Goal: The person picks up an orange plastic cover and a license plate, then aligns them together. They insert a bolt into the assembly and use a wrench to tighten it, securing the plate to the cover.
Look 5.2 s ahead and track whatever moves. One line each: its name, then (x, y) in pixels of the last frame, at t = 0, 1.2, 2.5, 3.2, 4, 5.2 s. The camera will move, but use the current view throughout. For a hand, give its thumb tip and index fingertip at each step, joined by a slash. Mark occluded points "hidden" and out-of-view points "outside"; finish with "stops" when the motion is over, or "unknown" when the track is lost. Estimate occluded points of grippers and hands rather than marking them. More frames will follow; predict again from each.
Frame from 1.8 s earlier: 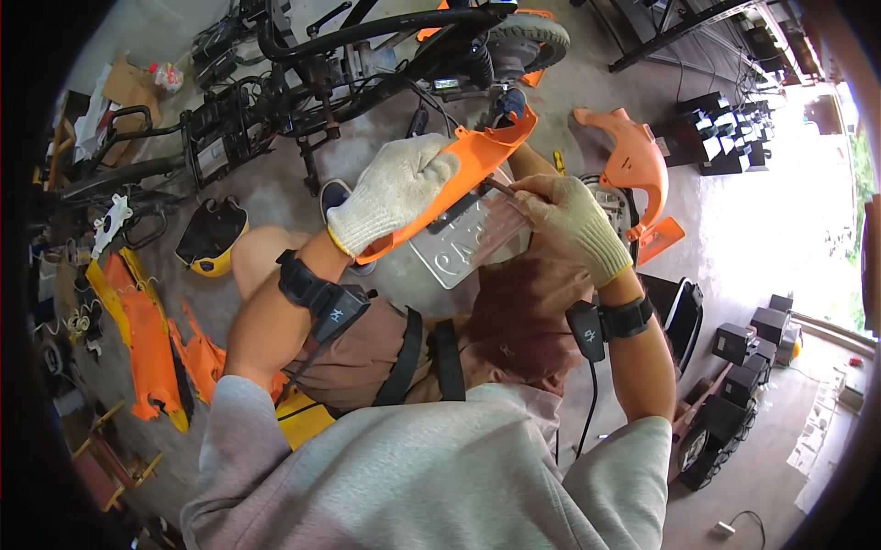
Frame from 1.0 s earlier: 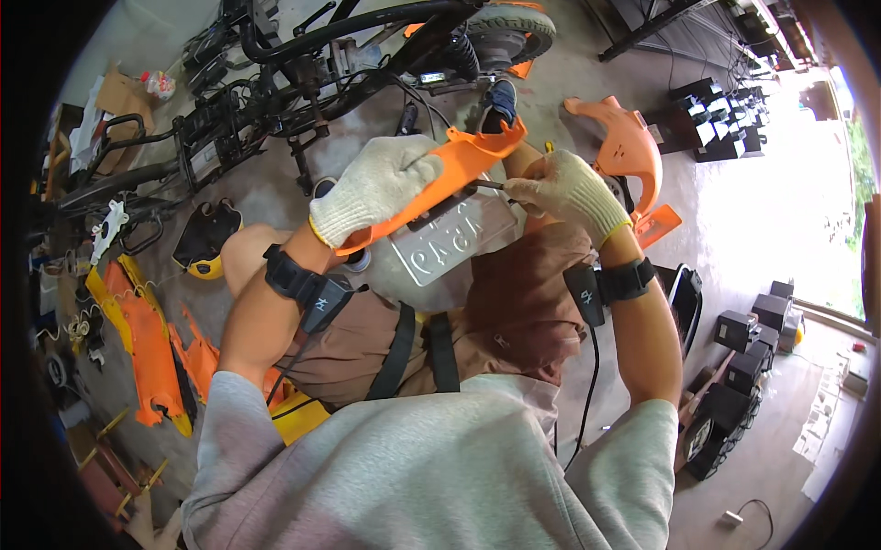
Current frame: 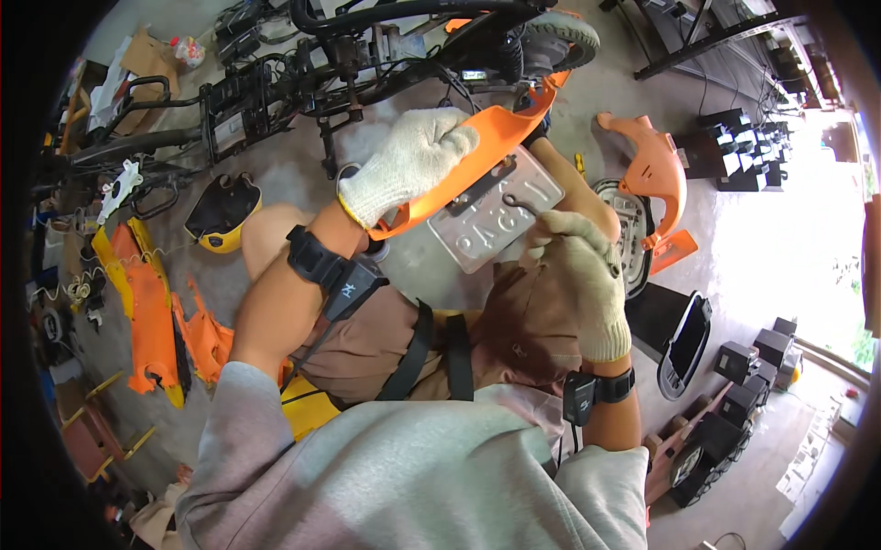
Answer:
metal license plate: (496, 209) (489, 221) (497, 198) (526, 177) (520, 194) (506, 201)
metal wrench: (526, 206) (532, 174) (513, 181) (506, 175) (485, 181) (527, 169)
left hand: (470, 137)/(459, 146) (473, 147)/(464, 151) (461, 138)/(464, 141) (477, 146)/(462, 141) (470, 139)/(448, 158) (487, 152)/(466, 147)
right hand: (563, 230)/(539, 215) (565, 175)/(554, 171) (523, 208)/(505, 223) (512, 204)/(502, 203) (471, 208)/(470, 210) (548, 189)/(556, 189)

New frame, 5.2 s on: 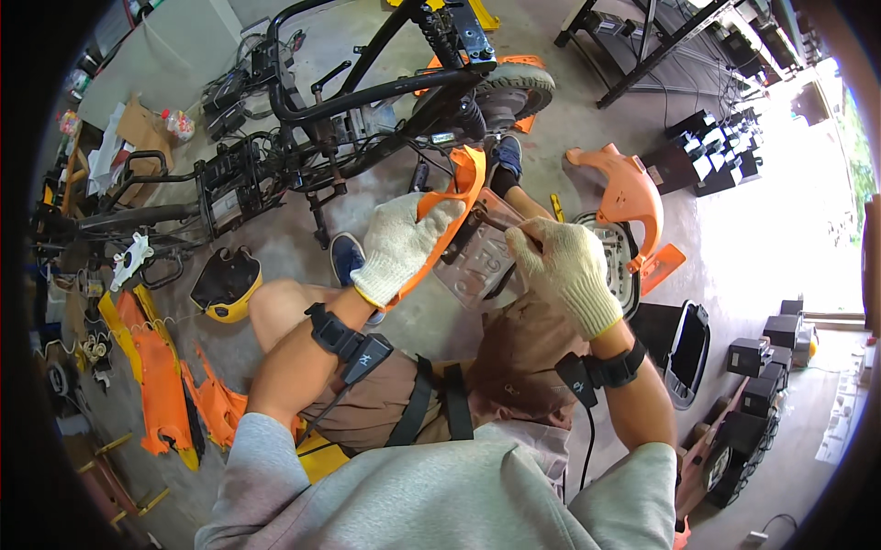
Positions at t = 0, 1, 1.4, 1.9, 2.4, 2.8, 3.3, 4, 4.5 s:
orange plastic cover: (454, 220) (456, 199) (455, 203) (458, 198) (427, 197) (453, 203) (451, 188) (449, 188) (467, 185)
metal license plate: (482, 254) (473, 265) (458, 270) (457, 266) (486, 218) (481, 237) (464, 251) (461, 257) (450, 266)
metal wrench: (496, 223) (489, 222) (483, 230) (482, 239) (462, 246) (496, 252) (482, 219) (480, 214) (492, 224)
left hand: (458, 213)/(441, 210) (457, 221)/(441, 220) (440, 231)/(429, 220) (453, 221)/(431, 217) (406, 163)/(411, 175) (452, 196)/(434, 199) (450, 208)/(430, 202) (451, 212)/(427, 216) (464, 217)/(441, 212)
right hand: (516, 238)/(525, 236) (513, 231)/(534, 234) (500, 234)/(521, 246) (496, 243)/(503, 277) (446, 284)/(436, 306) (518, 271)/(521, 270) (507, 227)/(521, 240) (505, 213)/(529, 223) (488, 235)/(512, 215)

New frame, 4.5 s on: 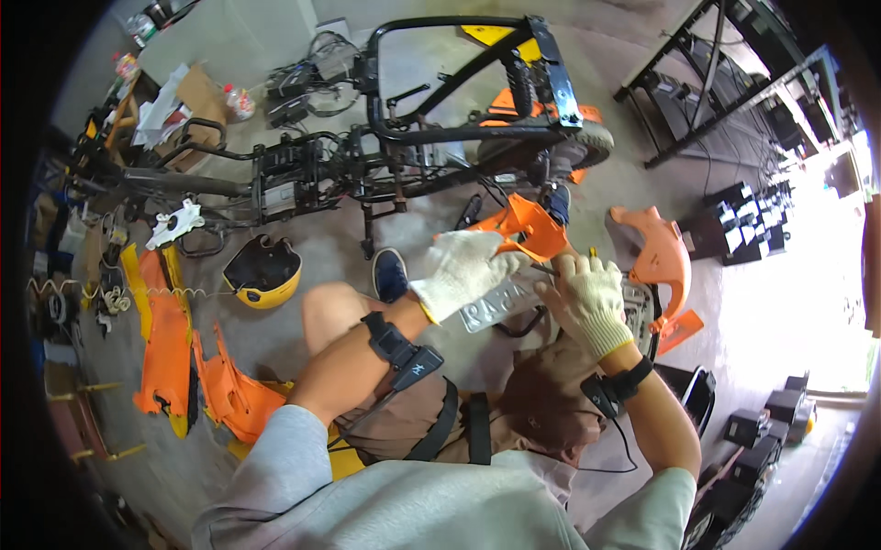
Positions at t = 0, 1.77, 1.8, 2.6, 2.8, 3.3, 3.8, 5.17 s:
orange plastic cover: (530, 231) (505, 260) (504, 258) (499, 256) (514, 256) (511, 258) (518, 265) (495, 264)
metal license plate: (501, 302) (535, 294) (534, 292) (534, 290) (541, 293) (539, 290) (528, 300) (513, 300)
metal wrench: (545, 271) (546, 270) (546, 269) (542, 280) (541, 293) (548, 279) (545, 280) (527, 273)
left hand: (524, 261)/(500, 251) (492, 301)/(502, 235) (490, 305)/(499, 240) (492, 284)/(493, 269) (506, 295)/(505, 266) (508, 288)/(498, 274) (510, 287)/(499, 257) (492, 264)/(477, 269)
right hand: (541, 280)/(564, 266) (564, 285)/(565, 295) (564, 285)/(564, 294) (548, 301)/(581, 276) (549, 310)/(560, 297) (560, 296)/(563, 294) (556, 292)/(557, 295) (541, 284)/(548, 304)

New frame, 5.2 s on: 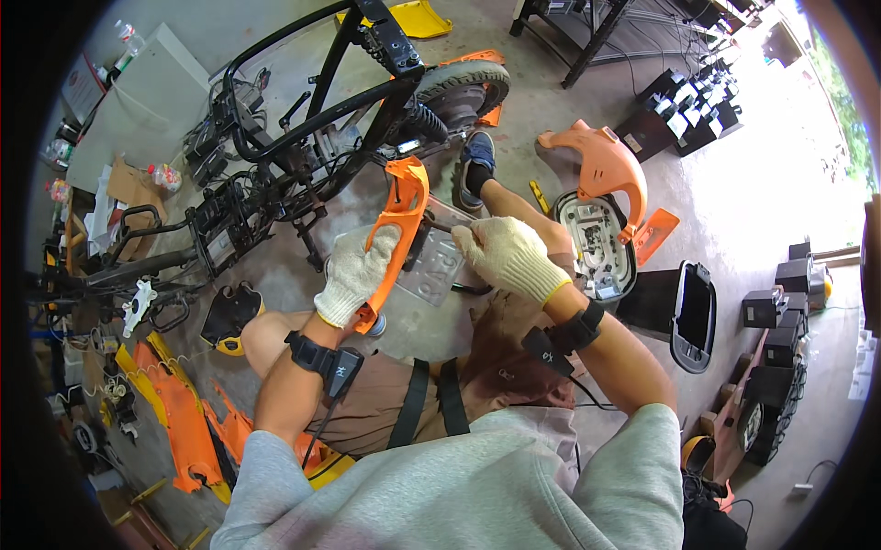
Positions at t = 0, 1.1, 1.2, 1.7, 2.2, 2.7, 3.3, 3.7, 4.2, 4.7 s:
metal license plate: (436, 258) (439, 251) (439, 252) (440, 241) (445, 224) (447, 224) (444, 228) (447, 230) (443, 229) (440, 239)
metal wrench: (442, 227) (444, 221) (447, 219) (438, 217) (425, 226) (425, 229) (418, 230) (419, 234) (419, 233) (444, 228)
left hand: (397, 232)/(394, 241) (397, 230)/(392, 236) (399, 234)/(394, 239) (385, 223)/(383, 245) (375, 227)/(377, 247) (377, 227)/(381, 246) (374, 230)/(375, 259) (387, 226)/(386, 251) (373, 217)/(379, 244) (386, 220)/(385, 242)
right hand: (457, 233)/(478, 250) (461, 227)/(477, 248) (464, 223)/(479, 244) (456, 227)/(480, 250) (429, 248)/(438, 268) (431, 245)/(428, 267) (421, 252)/(419, 262) (422, 262)/(413, 269) (419, 263)/(411, 265) (463, 246)/(467, 252)

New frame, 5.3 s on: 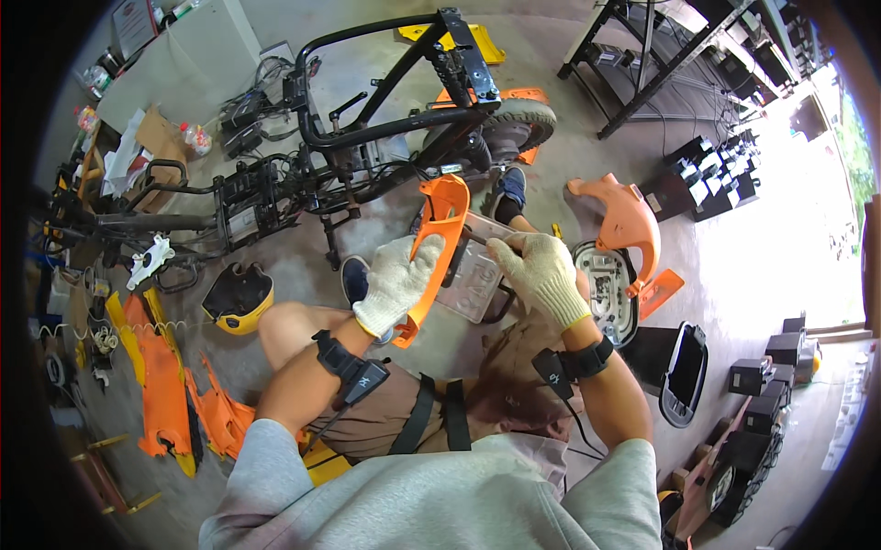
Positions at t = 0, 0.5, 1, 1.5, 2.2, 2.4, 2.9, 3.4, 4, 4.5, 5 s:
metal wrench: (478, 239) (481, 237) (482, 235) (483, 233) (485, 227) (486, 226) (494, 229) (489, 245) (483, 249) (474, 247) (463, 247)
left hand: (439, 244)/(423, 261) (441, 243)/(425, 261) (441, 246)/(427, 259) (437, 246)/(427, 257) (443, 247)/(425, 261) (437, 248)/(431, 263) (449, 241)/(438, 261) (447, 252)/(438, 264) (440, 255)/(418, 275) (432, 252)/(415, 273) (421, 240)/(409, 269)
right hand: (492, 247)/(499, 253) (496, 246)/(507, 248) (503, 237)/(520, 240) (501, 236)/(524, 236) (499, 231)/(526, 226) (503, 227)/(529, 221) (505, 238)/(537, 245) (503, 248)/(521, 258) (500, 251)/(511, 273) (491, 256)/(497, 279) (477, 261)/(471, 280)

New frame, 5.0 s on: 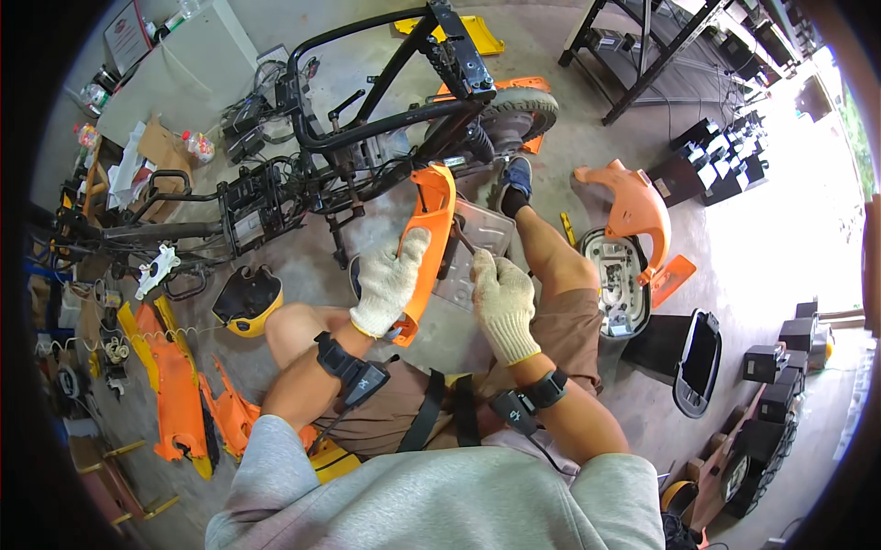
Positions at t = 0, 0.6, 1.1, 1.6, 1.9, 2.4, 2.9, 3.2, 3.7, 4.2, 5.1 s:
orange plastic cover: (432, 247) (426, 245) (427, 244) (428, 247) (432, 248) (432, 248) (435, 250) (430, 250) (422, 235) (441, 229) (437, 217)
metal license plate: (471, 252) (477, 244) (480, 238) (480, 234) (474, 255) (470, 258) (470, 262) (466, 262) (474, 220) (485, 227) hidden
metal wrench: (467, 241) (453, 238) (454, 235) (459, 236) (483, 229) (469, 223) (471, 218) (475, 225) (456, 233) (464, 239) hidden
left hand: (423, 236)/(413, 266) (410, 222)/(411, 248) (428, 223)/(430, 235) (432, 226)/(431, 240) (432, 227)/(427, 247) (432, 226)/(431, 244) (434, 231)/(425, 252) (424, 234)/(424, 249) (409, 213)/(406, 245) (430, 225)/(440, 239) (480, 214)/(474, 222)
right hand: (481, 254)/(477, 274) (446, 266)/(446, 267) (448, 264)/(450, 260) (454, 268)/(446, 266) (510, 244)/(503, 258) (486, 229)/(501, 235) (490, 215)/(516, 212) (484, 224)/(514, 232) (459, 258)/(452, 277) (459, 256)/(458, 261) (430, 248)/(429, 234)

